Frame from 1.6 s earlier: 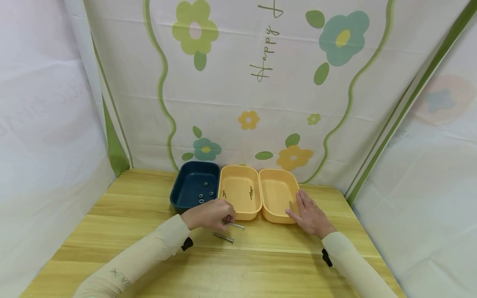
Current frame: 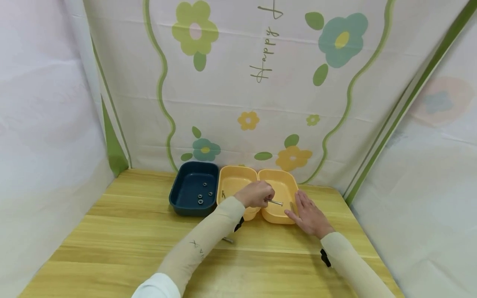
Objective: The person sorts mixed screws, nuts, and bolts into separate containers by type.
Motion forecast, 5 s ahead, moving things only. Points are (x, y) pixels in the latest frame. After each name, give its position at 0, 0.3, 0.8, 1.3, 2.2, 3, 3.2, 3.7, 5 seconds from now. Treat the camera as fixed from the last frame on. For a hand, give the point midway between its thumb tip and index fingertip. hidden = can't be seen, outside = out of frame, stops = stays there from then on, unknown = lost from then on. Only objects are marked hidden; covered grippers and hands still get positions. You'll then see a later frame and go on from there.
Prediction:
long silver bolt: (274, 202) (275, 202) (276, 207) (269, 190) stops
long silver bolt: (227, 239) (227, 239) (227, 239) (227, 239) (227, 239) (227, 239) (224, 238) (226, 241) (249, 221)
left hand: (266, 203) (266, 203) (274, 201) (265, 201) (231, 226) (221, 241) (220, 242) (220, 244) (244, 223)

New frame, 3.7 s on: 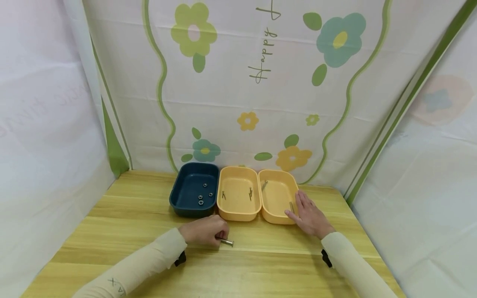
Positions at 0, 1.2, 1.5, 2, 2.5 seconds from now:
long silver bolt: (224, 241) (247, 220) (256, 216) (265, 207) (274, 201)
left hand: (220, 244) (243, 223) (252, 218) (262, 210) (271, 202)

